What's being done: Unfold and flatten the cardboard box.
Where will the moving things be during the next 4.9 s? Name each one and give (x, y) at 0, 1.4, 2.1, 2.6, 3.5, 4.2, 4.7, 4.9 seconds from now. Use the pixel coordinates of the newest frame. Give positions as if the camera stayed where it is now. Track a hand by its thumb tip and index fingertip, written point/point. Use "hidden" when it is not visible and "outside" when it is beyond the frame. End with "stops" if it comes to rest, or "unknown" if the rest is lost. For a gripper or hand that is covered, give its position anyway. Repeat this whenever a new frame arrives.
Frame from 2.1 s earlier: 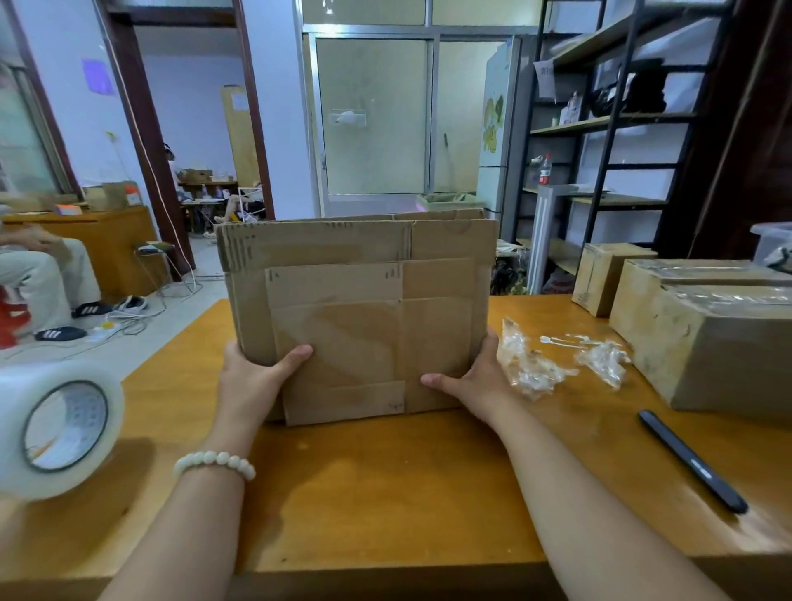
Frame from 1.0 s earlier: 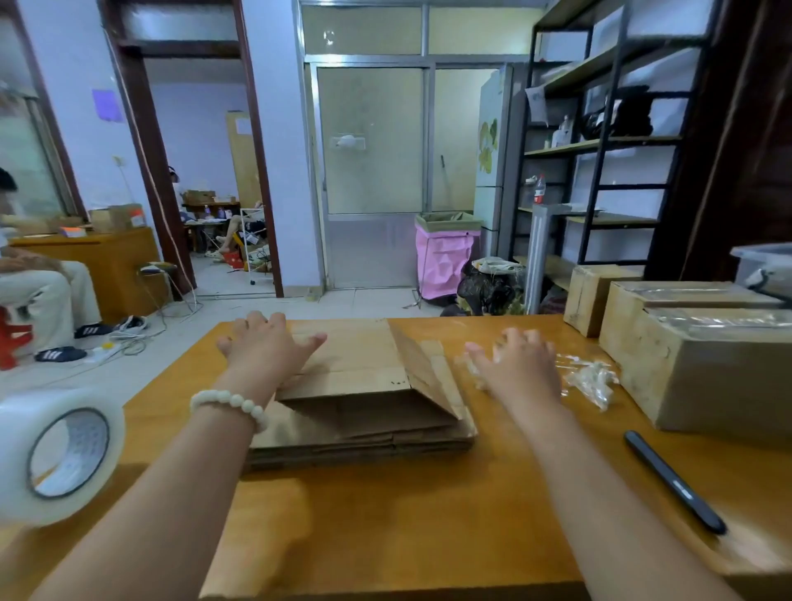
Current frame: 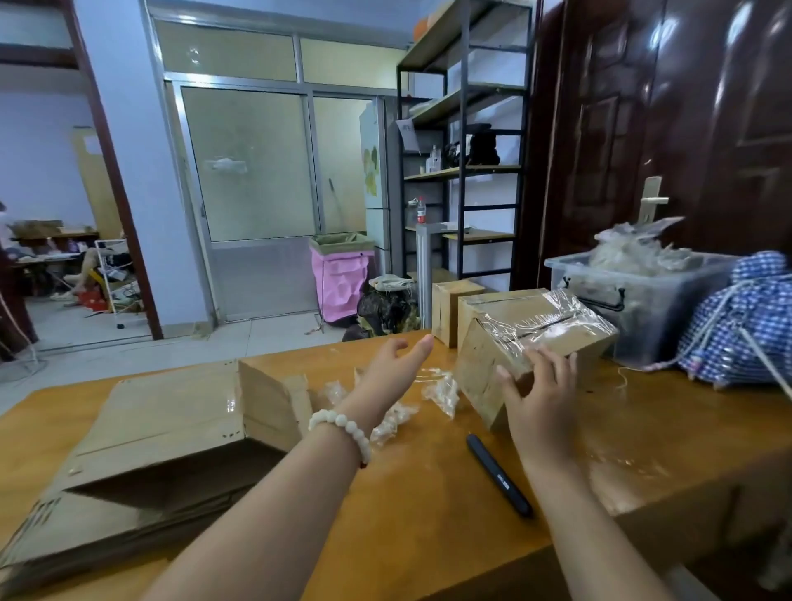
taped brown cardboard box: (532, 351) (212, 358) (228, 398) (233, 399) (234, 398) (237, 396) stops
strip of clear packing tape: hidden (194, 358) (235, 428) (256, 416) (267, 447) (297, 431) (267, 449) (264, 455)
left hand: (431, 331)/(410, 338) (129, 376)/(72, 375) (132, 388)/(118, 364) (222, 404)/(202, 390) (223, 403)/(204, 394) (228, 399)/(210, 392) (239, 393)/(211, 386) (236, 390)/(208, 378)
right hand: (499, 371)/(522, 354) (261, 359)/(263, 295) (269, 388)/(267, 380) (278, 386)/(261, 390) (273, 439)/(280, 474) (315, 412)/(335, 396) (286, 453)/(291, 460) (253, 468)/(277, 464)

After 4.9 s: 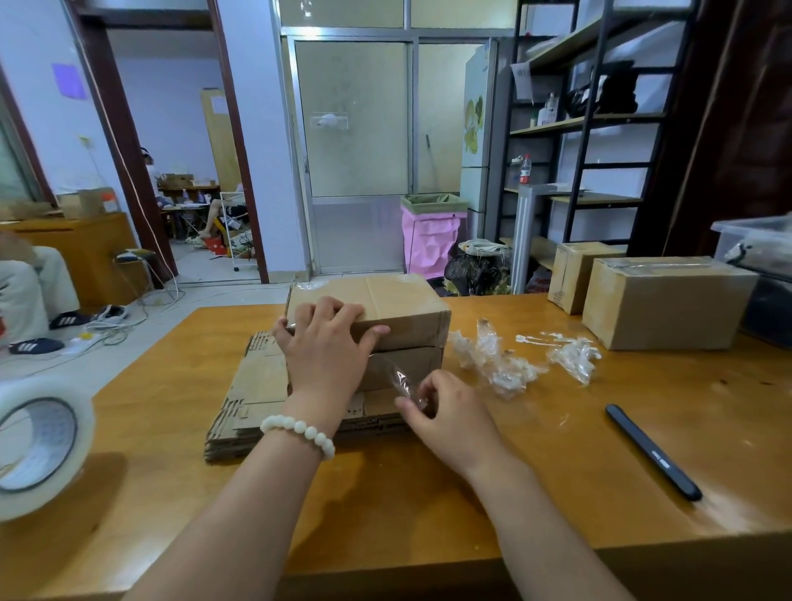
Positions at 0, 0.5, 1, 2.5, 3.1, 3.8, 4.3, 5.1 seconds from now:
taped brown cardboard box: (368, 328) (360, 299) (380, 299) (342, 350) (346, 345) (346, 344) (329, 342) (341, 339)
strip of clear packing tape: (406, 385) (424, 314) (422, 263) (336, 321) (350, 323) (300, 342) (373, 308) (357, 348)
left hand: (381, 322)/(354, 309) (390, 296)/(333, 273) (379, 309)/(345, 280) (309, 375)/(288, 326) (314, 381)/(277, 323) (305, 377)/(271, 322) (297, 374)/(260, 320) (302, 376)/(266, 323)
right hand: (397, 395)/(417, 396) (431, 309)/(445, 315) (431, 280)/(447, 247) (354, 299)/(357, 274) (317, 337)/(335, 321) (296, 337)/(290, 336) (349, 293)/(369, 261) (325, 365)/(353, 345)

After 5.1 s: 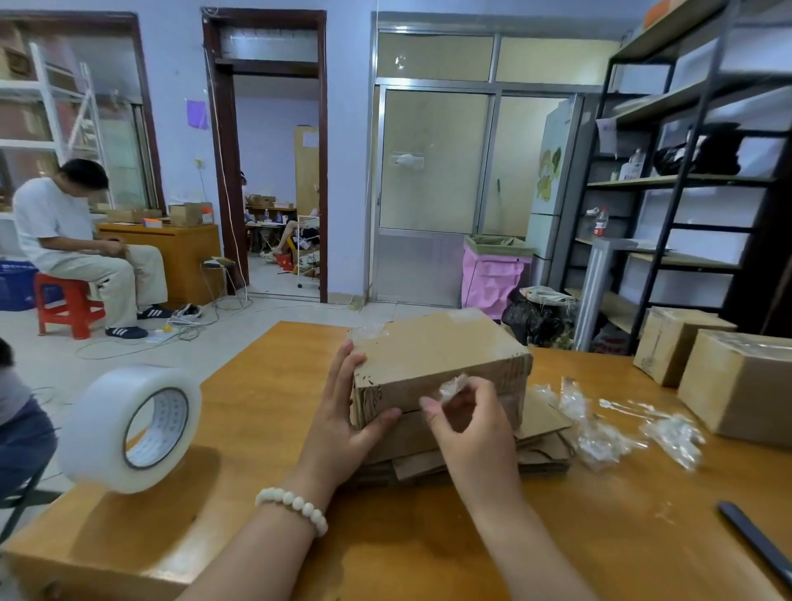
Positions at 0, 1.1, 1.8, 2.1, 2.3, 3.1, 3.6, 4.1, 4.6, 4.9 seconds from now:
taped brown cardboard box: (437, 378) (444, 372) (442, 368) (444, 371) (444, 371) (413, 368) stops
strip of clear packing tape: (453, 389) (454, 387) (482, 378) (536, 373) (532, 378) (440, 409) (449, 403) (504, 404) (511, 422) (498, 439)
left hand: (397, 409)/(367, 350) (401, 405)/(372, 355) (400, 406)/(372, 356) (399, 405)/(371, 353) (399, 404)/(374, 354) (396, 401)/(369, 357) (380, 387)/(379, 359) (377, 391)/(381, 360) stops
right hand: (420, 401)/(449, 385) (438, 408)/(452, 389) (450, 401)/(454, 404) (511, 386)/(536, 375) (518, 386)/(527, 388) (500, 365)/(498, 363) (455, 378)/(469, 376) (500, 367)/(501, 367) (532, 377)/(519, 366) (497, 399)/(490, 406)

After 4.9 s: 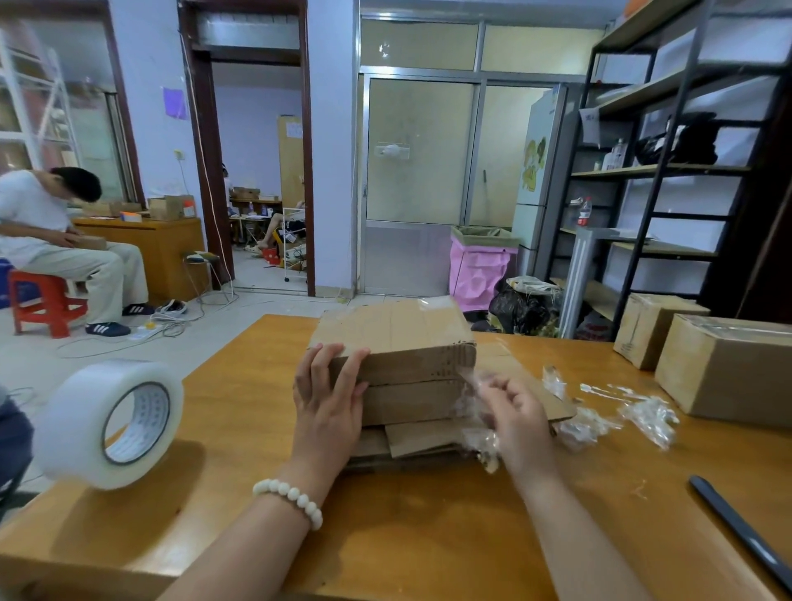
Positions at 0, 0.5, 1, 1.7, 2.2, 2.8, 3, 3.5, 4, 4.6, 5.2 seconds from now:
taped brown cardboard box: (394, 357) (395, 359) (392, 355) (394, 355) (395, 356) (398, 356) (406, 353) (393, 357) (432, 359) stops
strip of clear packing tape: (475, 421) (477, 424) (487, 425) (504, 393) (590, 391) (585, 411) stops
left hand: (358, 378)/(360, 349) (359, 379)/(363, 350) (350, 374)/(350, 345) (355, 378)/(358, 348) (354, 377)/(356, 345) (359, 381)/(364, 351) (364, 385)/(367, 353) (394, 413)/(351, 332) (400, 407)/(374, 339) (440, 440)/(389, 350) (435, 438)/(385, 343)
right hand: (480, 385)/(473, 393) (471, 398)/(471, 410) (499, 406)/(485, 402) (490, 379)/(512, 360) (599, 378)/(604, 372) (575, 354)/(575, 337) (482, 328)/(498, 302) (446, 348)/(465, 338) (401, 375)/(403, 341) (434, 346)/(433, 346) (461, 344)/(454, 352)

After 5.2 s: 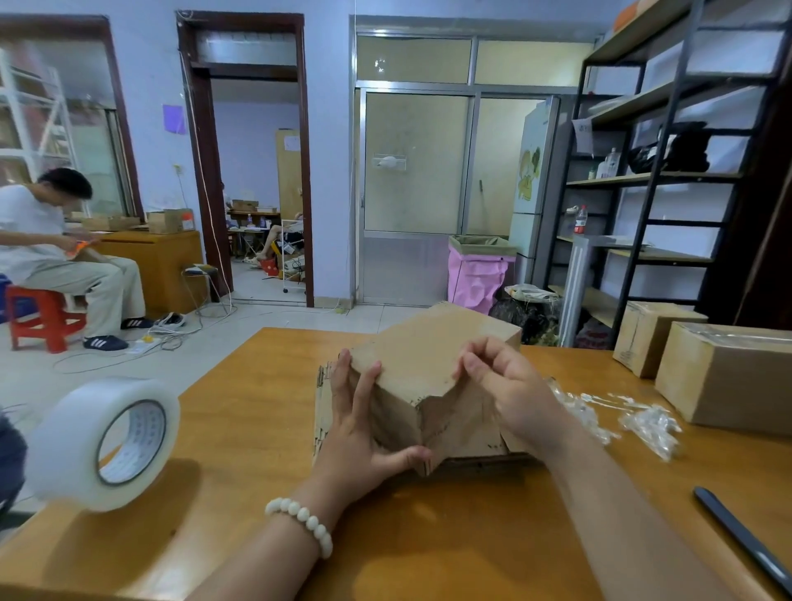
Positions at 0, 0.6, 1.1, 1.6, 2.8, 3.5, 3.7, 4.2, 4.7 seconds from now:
taped brown cardboard box: (433, 378) (432, 372) (419, 372) (408, 367) (412, 374) (407, 376) (409, 376) (400, 371) (415, 373)
strip of clear packing tape: (463, 372) (460, 405) (458, 397) (462, 393) (476, 392) (471, 393) (471, 395) (465, 404) (448, 423)
left hand: (434, 453)/(382, 356) (409, 420)/(383, 358) (420, 397)/(369, 352) (403, 391)/(371, 359) (387, 381)/(372, 363) (382, 381)/(358, 355) (387, 373)/(350, 354) (360, 374)/(328, 348) (433, 418)/(331, 344)
right hand: (458, 357)/(452, 365) (428, 409)/(449, 405) (434, 407)/(450, 380) (475, 392)/(480, 384) (455, 399)/(473, 386) (458, 408)/(462, 397) (461, 408)/(455, 404) (477, 397)/(470, 410) (454, 420)/(456, 402)

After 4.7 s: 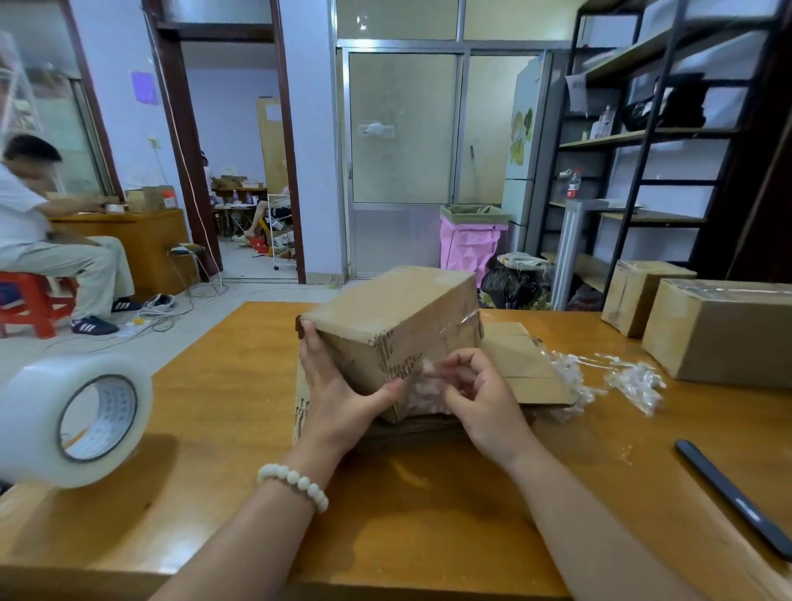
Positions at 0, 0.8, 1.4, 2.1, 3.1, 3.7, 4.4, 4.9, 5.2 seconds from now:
taped brown cardboard box: (392, 337) (400, 339) (419, 345) (412, 340) (418, 336) (424, 333) (403, 340) (406, 343) (381, 326)
strip of clear packing tape: (428, 387) (467, 332) (492, 340) (486, 358) (523, 335) (530, 333) (481, 354) (512, 360) (487, 371)
left hand: (410, 382)/(303, 310) (390, 380)/(306, 303) (413, 412)/(329, 308) (394, 395)/(335, 307) (401, 410)/(350, 316) (406, 411)/(358, 319) (387, 393)/(330, 315) (364, 377)/(319, 305) (319, 351)/(287, 298)
right hand: (434, 383)/(436, 365) (485, 350)/(482, 318) (478, 343)/(493, 355) (475, 366)/(477, 337) (557, 337)/(552, 346) (542, 326)/(537, 329) (514, 333)/(495, 337) (512, 343)/(514, 353) (490, 365)/(493, 330)

